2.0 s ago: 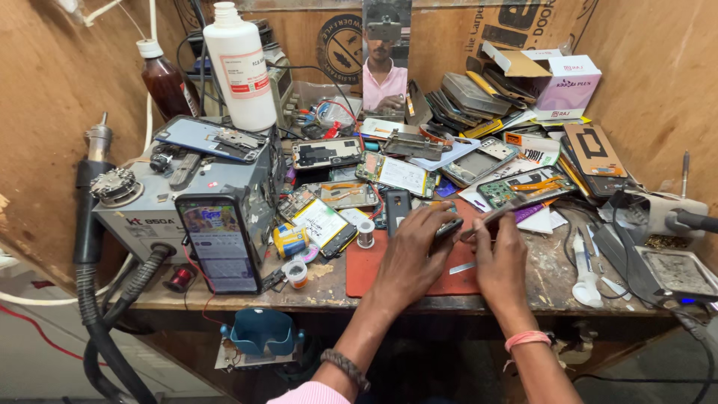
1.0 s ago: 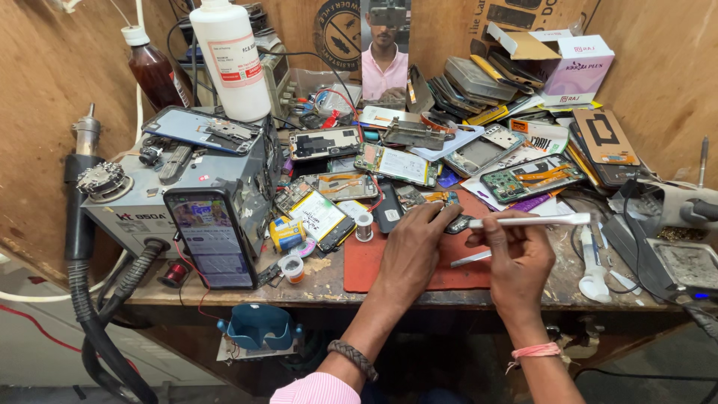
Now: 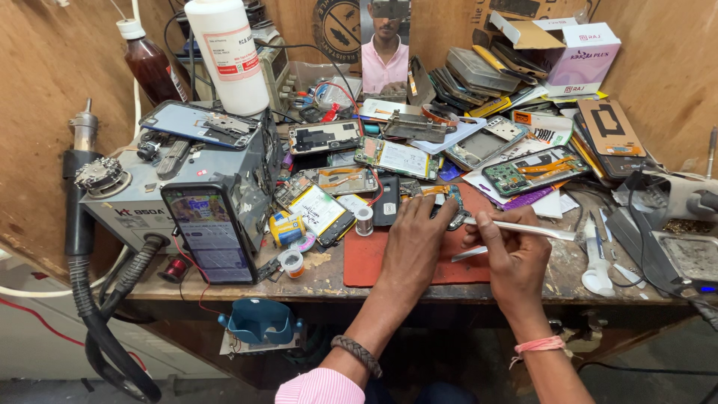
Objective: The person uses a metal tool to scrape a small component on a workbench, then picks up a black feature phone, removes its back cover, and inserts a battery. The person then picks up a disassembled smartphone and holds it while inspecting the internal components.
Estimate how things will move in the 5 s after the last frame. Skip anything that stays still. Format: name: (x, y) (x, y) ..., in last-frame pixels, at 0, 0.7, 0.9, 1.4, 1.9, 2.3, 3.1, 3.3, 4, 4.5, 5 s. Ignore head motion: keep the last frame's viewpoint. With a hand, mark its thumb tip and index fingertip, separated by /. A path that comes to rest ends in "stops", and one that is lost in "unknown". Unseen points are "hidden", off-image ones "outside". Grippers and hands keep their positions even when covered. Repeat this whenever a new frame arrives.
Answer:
right hand: (483, 218)/(489, 222) (485, 217)/(489, 221) (488, 214)/(492, 221) (480, 222)/(485, 227) (485, 218)/(491, 219) (473, 223)/(477, 221) stops

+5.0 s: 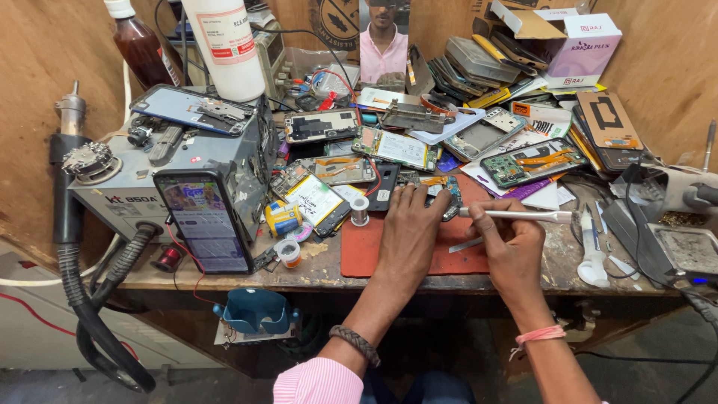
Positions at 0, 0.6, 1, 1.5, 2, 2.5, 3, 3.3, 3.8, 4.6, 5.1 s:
right hand: (475, 209)/(475, 212) (473, 206)/(480, 211) (470, 208)/(478, 214) (461, 216)/(468, 215) (467, 214)/(474, 212) (470, 211)/(475, 211) (469, 214)/(473, 216) (471, 211)/(476, 213) (475, 209)/(480, 214) (469, 215)/(474, 219) (474, 211)/(479, 213)

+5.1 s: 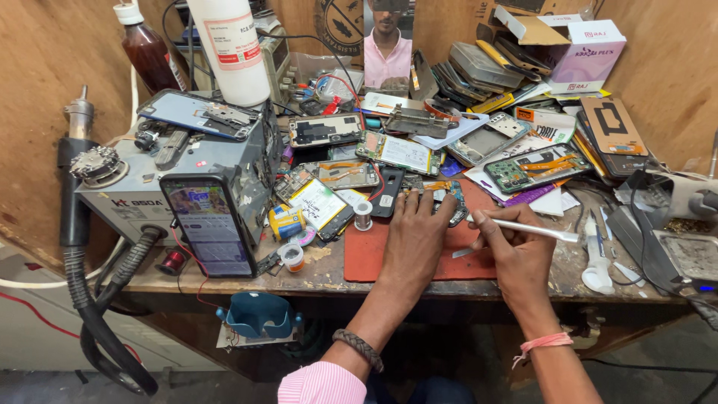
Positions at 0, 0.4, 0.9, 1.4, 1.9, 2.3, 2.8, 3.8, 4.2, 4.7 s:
right hand: (479, 216)/(484, 219) (482, 214)/(486, 218) (481, 213)/(485, 217) (476, 219)/(479, 223) (480, 213)/(482, 219) (484, 209)/(484, 211) (485, 207)/(488, 213) (480, 215)/(482, 219) (484, 213)/(487, 217) (493, 211)/(492, 210)

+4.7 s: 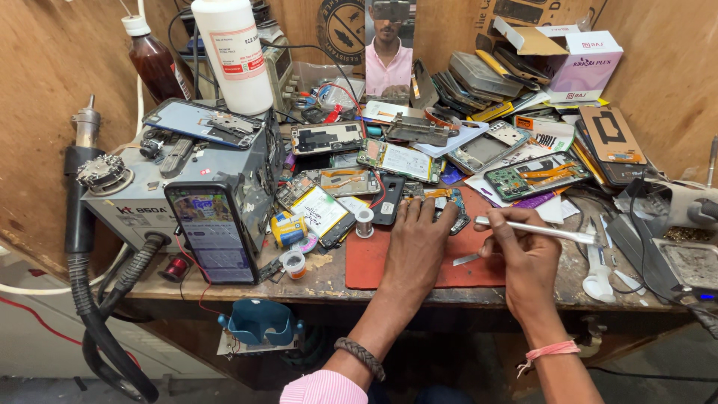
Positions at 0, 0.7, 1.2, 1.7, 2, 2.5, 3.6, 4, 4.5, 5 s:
long silver metal tool: (535, 229) (524, 229) (526, 230) (521, 233) (521, 234) (521, 232) (529, 231) (520, 227) (517, 221) (466, 221)
black feature phone: (459, 224) (457, 226) (456, 225) (456, 225) (455, 226) (457, 224) (457, 224) (448, 222) (440, 221) (455, 226)
left hand: (440, 228)/(447, 207) (440, 227)/(447, 207) (440, 226)/(447, 205) (441, 229)/(448, 208) (442, 229)/(447, 207) (440, 228)/(447, 208) (438, 230)/(448, 207) (430, 223)/(436, 200) (424, 233)/(427, 201) (443, 231)/(447, 206)
right hand: (495, 219)/(494, 218) (481, 222)/(481, 224) (481, 221)/(481, 221) (476, 227)/(475, 229) (477, 225)/(476, 228) (477, 222)/(478, 227) (488, 219)/(486, 222) (479, 222)/(477, 236) (493, 218)/(511, 205) (487, 223)/(502, 202)

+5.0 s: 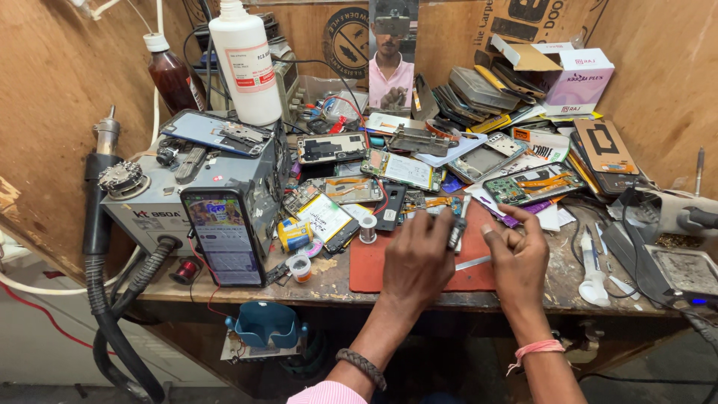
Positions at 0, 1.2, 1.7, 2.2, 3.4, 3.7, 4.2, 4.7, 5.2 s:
black feature phone: (454, 230) (493, 226) (487, 220) (490, 221) (495, 228) (494, 227) (494, 228) (489, 217) (489, 217)
small phone battery: hidden (425, 250) (430, 247) (434, 245) hidden hidden hidden (435, 240) (411, 229)
thin flat metal blade: (472, 263) (472, 263) (472, 263) (472, 263) (472, 263) (472, 263) (478, 259) (469, 240) (459, 222)
left hand: (444, 235)/(447, 211) (399, 214)/(408, 203) (427, 243)/(432, 230) (434, 249)/(450, 225) (465, 265)/(457, 261) (463, 264)/(455, 262) (465, 265)/(455, 260) (456, 240)/(451, 241) (444, 224)/(446, 224)
right hand: (486, 228)/(499, 208) (474, 225)/(480, 238) (485, 249)/(477, 203) (492, 234)/(505, 206) (496, 240)/(491, 224) (499, 239)/(493, 225) (498, 239)/(495, 225) (508, 218)/(526, 209) (461, 235)/(464, 220)

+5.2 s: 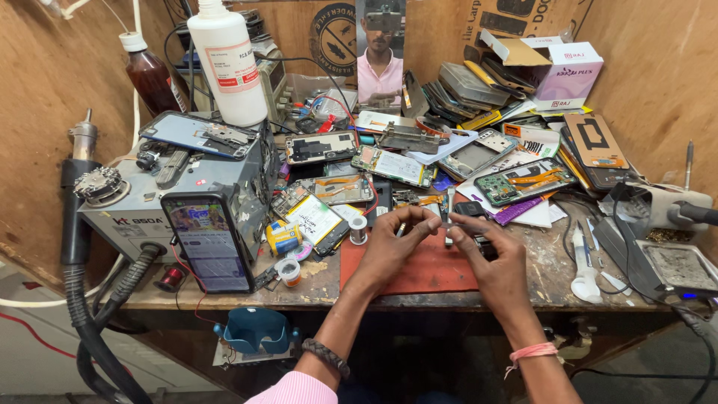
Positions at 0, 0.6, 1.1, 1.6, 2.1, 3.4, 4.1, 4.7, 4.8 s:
small phone battery: (401, 229) (409, 220) (436, 239) (430, 232) stops
thin flat metal blade: (448, 222) (473, 232) stops
left hand: (435, 223)/(436, 224) (416, 234)/(423, 216) (442, 235)/(451, 215) (438, 237)/(444, 224) stops
right hand: (452, 235)/(454, 219) (459, 238)/(464, 221) (466, 236)/(467, 225) (456, 237)/(457, 225) stops

